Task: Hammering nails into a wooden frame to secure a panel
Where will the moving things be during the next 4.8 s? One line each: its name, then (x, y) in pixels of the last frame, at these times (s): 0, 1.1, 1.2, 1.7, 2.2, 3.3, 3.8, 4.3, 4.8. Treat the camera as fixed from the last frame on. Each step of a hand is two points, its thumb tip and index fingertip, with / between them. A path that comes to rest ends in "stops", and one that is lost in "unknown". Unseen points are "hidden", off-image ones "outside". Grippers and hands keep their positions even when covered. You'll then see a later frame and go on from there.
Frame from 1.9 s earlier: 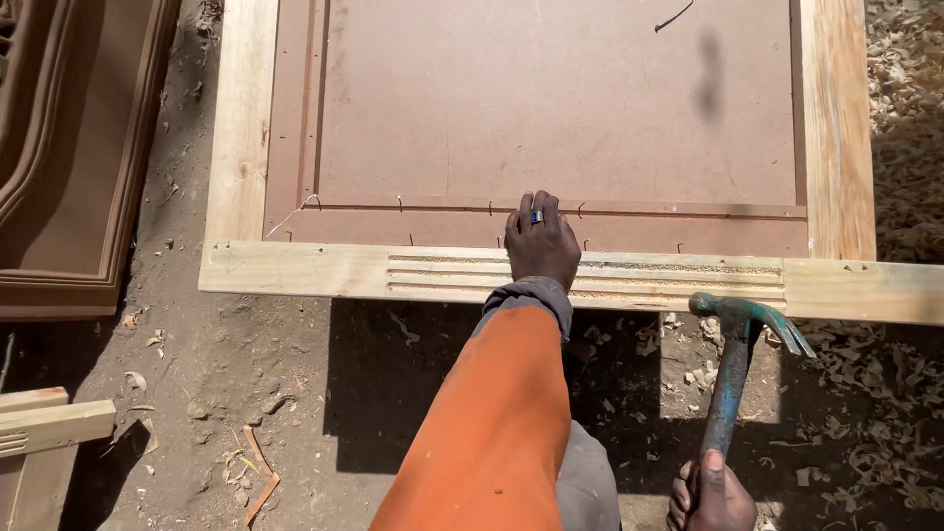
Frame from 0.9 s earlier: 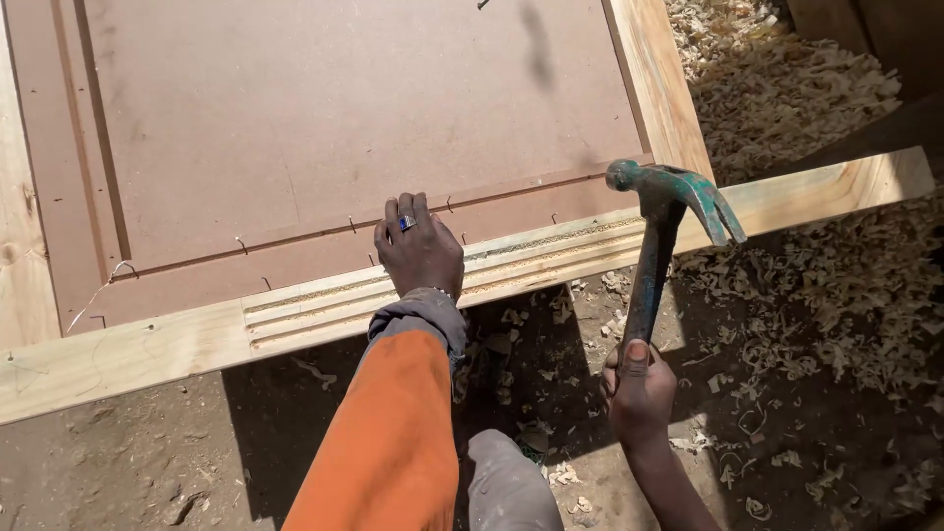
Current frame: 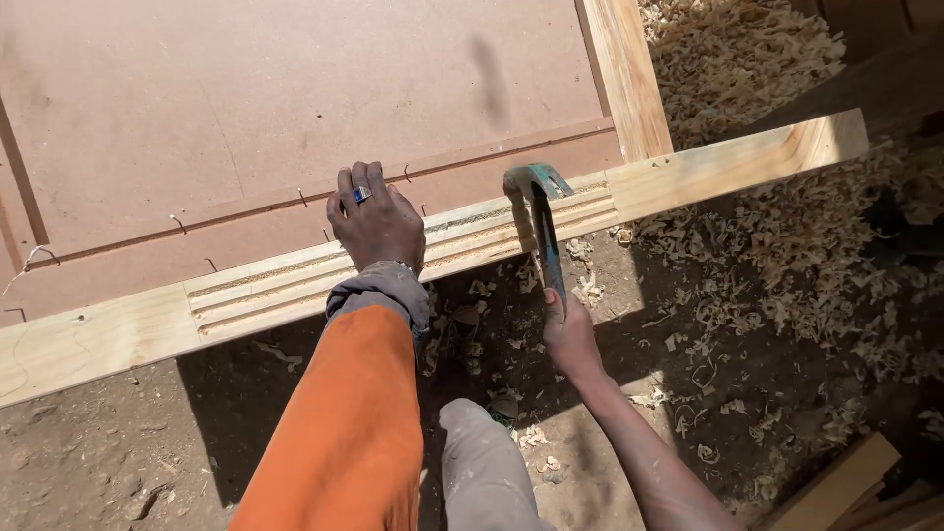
green claw hammer: (544, 236) (470, 234) (482, 215) (565, 224) (604, 278) (463, 197) (511, 150) (449, 212) (445, 192)
left hand: (397, 200)/(381, 176) (224, 244)/(202, 225) (231, 246)/(212, 229) (233, 250)/(214, 232) (232, 249)/(217, 231) (241, 247)/(221, 228) stops
right hand: (563, 303)/(562, 322) (484, 298)/(488, 328) (501, 295)/(490, 330) (526, 336)/(511, 357) (513, 358)/(498, 356) (491, 254)/(492, 300) (505, 255)/(496, 306) (476, 262)/(478, 305) (475, 257)/(481, 299)

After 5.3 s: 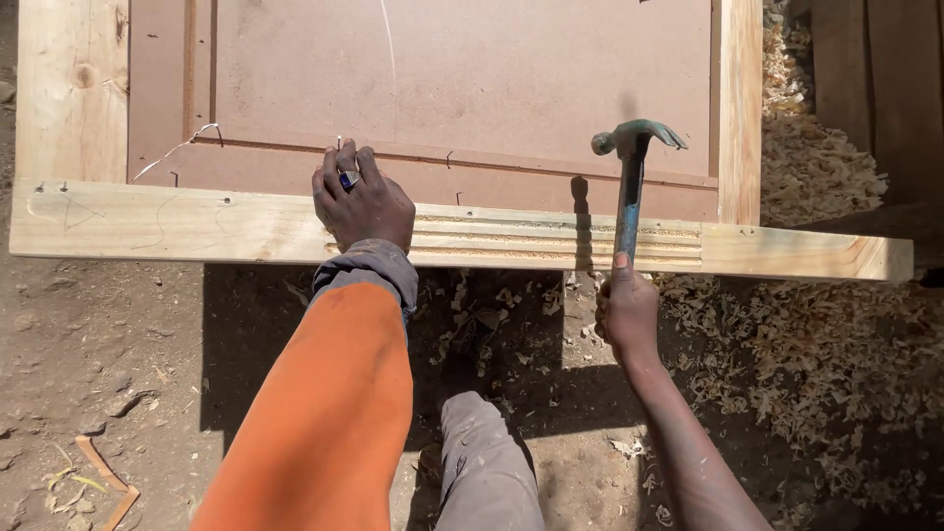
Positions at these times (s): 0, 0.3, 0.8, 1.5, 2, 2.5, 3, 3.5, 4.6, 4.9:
green claw hammer: (630, 192) (570, 214) (495, 197) (590, 130) (607, 100) (574, 154) (592, 237) (549, 234) (507, 185) (524, 233)
left hand: (379, 176)/(368, 156) (379, 176)/(369, 159) (379, 174)/(369, 161) (388, 182)/(385, 172) stops
right hand: (620, 257)/(602, 295) (583, 283)/(570, 332) (512, 254)/(506, 297) (560, 248)/(526, 295) (553, 252)/(525, 284) (537, 263)/(524, 285) (531, 335)/(526, 344) (516, 297)/(513, 329) (521, 258)/(514, 302) (520, 308)/(523, 336)

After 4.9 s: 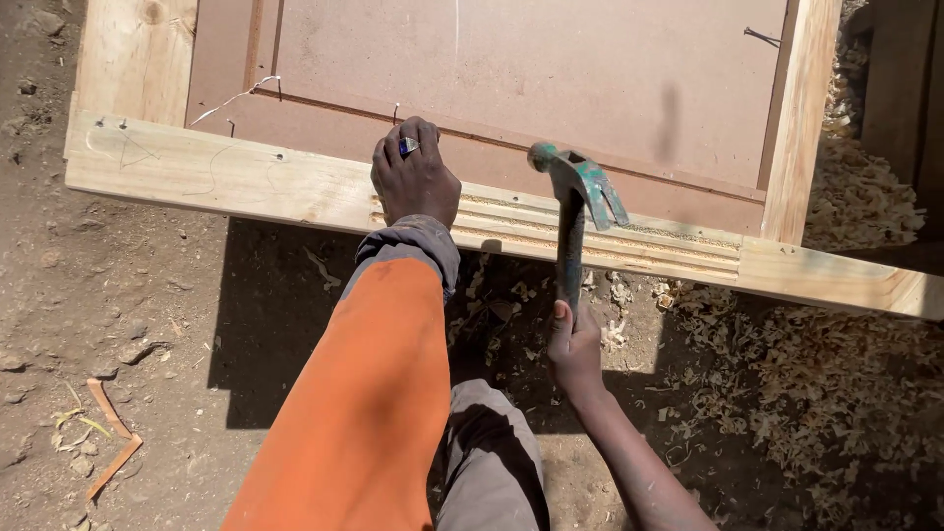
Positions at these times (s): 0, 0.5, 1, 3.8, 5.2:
green claw hammer: (571, 229) (560, 225) (670, 210) (714, 164) (489, 168)
left hand: (433, 158)/(434, 145) (433, 163)/(436, 151) (426, 165)/(436, 143) outside unknown
right hand: (559, 303)/(556, 332) (557, 287)/(549, 320) (678, 261)/(700, 279) (702, 204)/(709, 221) (466, 232)/(438, 267)

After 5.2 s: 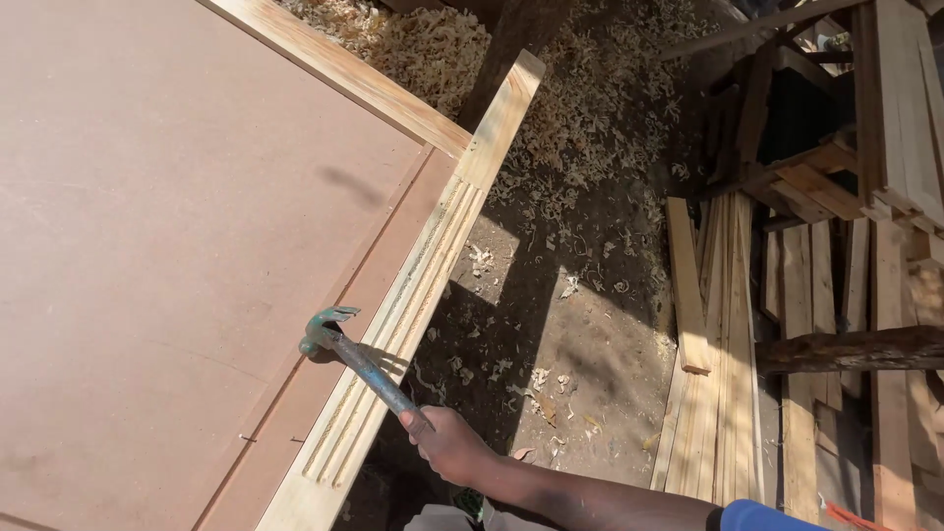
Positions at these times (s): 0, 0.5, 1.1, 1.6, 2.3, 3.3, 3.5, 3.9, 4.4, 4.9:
green claw hammer: (366, 369) (382, 414) (385, 382) (332, 407) (428, 360) (321, 411) (320, 371) (367, 386) (352, 405) (309, 464)
right hand: (414, 409)/(429, 437) (445, 461)/(456, 490) (439, 443)/(443, 476) (400, 466)/(409, 497) (452, 476)/(441, 494) (388, 438)/(421, 470) (399, 450)/(419, 486) (412, 424)/(431, 457) (411, 449)/(435, 460) (377, 515)/outside

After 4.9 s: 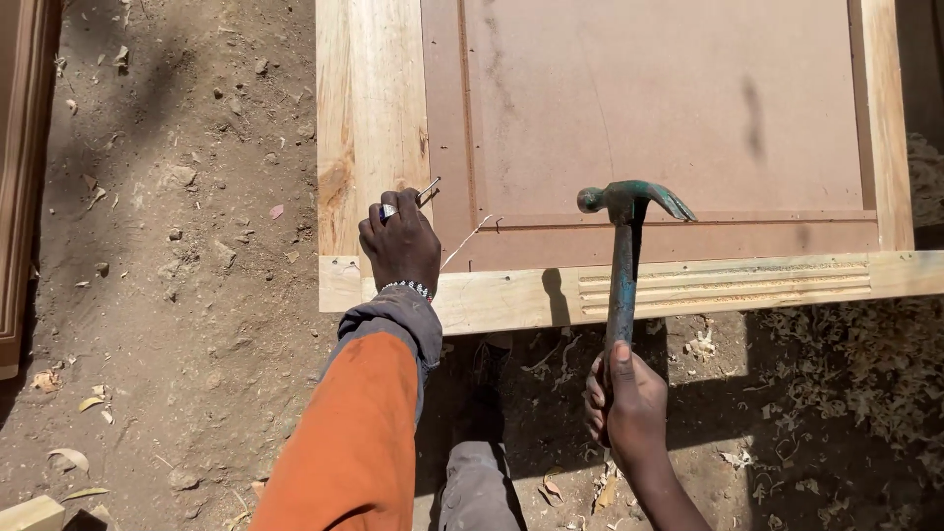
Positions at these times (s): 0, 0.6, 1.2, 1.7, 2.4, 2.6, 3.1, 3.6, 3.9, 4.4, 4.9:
green claw hammer: (625, 263) (694, 207) (808, 268) (577, 300) (755, 383) (533, 286) (524, 297) (752, 296) (564, 282) (602, 303) (599, 301)
long bent nail: (428, 189) (431, 195) (429, 192) (437, 186) (419, 178) (418, 181) (383, 180) (394, 178) (403, 180) (430, 186) (442, 188)
left hand: (407, 210)/(416, 199) (414, 211)/(417, 207) (413, 216)/(417, 203) (416, 210)/(418, 199) (408, 203)/(411, 193) (404, 205)/(408, 193) (383, 211)/(392, 198) (392, 212)/(398, 196) (393, 209)/(400, 197) (410, 205)/(417, 196) (422, 203)/(426, 199)
right hand: (623, 342)/(596, 370) (653, 334)/(600, 357) (645, 372)/(597, 361) (579, 380)/(574, 416) (626, 421)/(585, 422) (552, 350)/(545, 383) (539, 374)/(540, 395) (623, 427)/(582, 415) (569, 353)/(556, 394) (601, 368)/(590, 406) (592, 365)/(583, 398)

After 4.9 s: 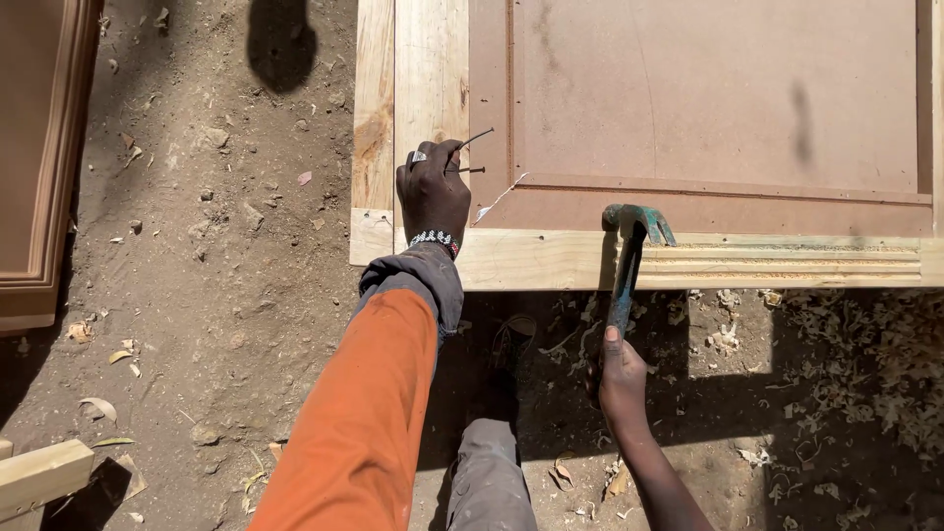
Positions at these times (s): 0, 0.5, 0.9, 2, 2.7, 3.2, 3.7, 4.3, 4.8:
green claw hammer: (627, 268) (623, 278) (651, 272) (590, 302) (584, 250) (694, 220) (601, 296) (599, 301) (613, 282)
long bent nail: (476, 137) (493, 160) (505, 184) (476, 188) (487, 201) (492, 204) (491, 208) (508, 163) (513, 166)
left hand: (456, 152)/(460, 149) (457, 176)/(479, 156) (458, 193)/(488, 169) (456, 186)/(467, 180) (464, 196)/(476, 188) (469, 194)/(477, 189) (468, 202)/(475, 188) (469, 162)/(485, 156) (489, 162)/(495, 154)
right hand: (616, 332)/(604, 366) (606, 332)/(598, 360) (642, 322)/(609, 351) (600, 364)/(585, 399) (573, 331)/(565, 361) (649, 318)/(604, 331) (594, 356)/(589, 388) (600, 363)/(593, 391) (614, 346)/(598, 380)

